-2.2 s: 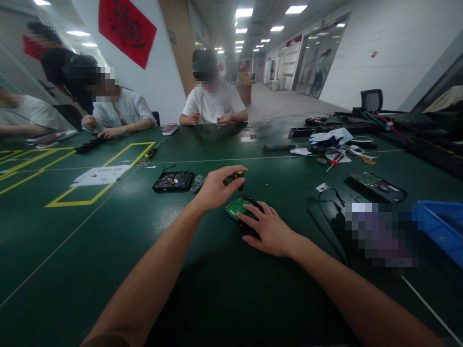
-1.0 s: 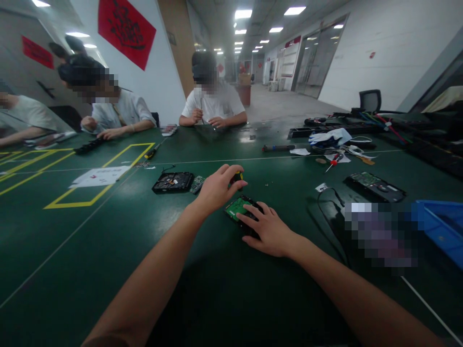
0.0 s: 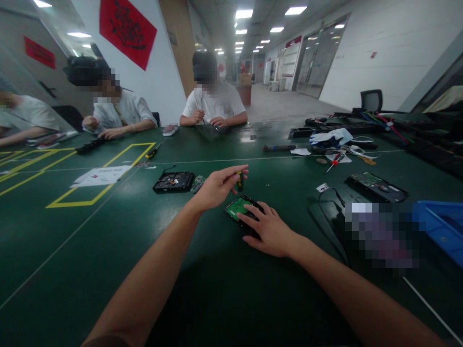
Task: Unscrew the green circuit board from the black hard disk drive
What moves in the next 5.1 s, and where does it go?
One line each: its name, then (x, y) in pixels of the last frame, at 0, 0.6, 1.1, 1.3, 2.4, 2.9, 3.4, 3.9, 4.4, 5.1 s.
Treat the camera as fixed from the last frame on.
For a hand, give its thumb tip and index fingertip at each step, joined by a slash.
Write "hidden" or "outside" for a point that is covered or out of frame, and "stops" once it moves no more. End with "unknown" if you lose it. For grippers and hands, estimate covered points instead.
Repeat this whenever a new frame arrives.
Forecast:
left hand: (251, 179)/(259, 170) (259, 185)/(252, 183) (252, 175)/(257, 174) (249, 173)/(256, 174) (257, 180)/(257, 179) (253, 173)/(253, 176) (255, 175)/(252, 177) (251, 174)/(253, 175) (253, 175)/(251, 177) (258, 179)/(253, 178)

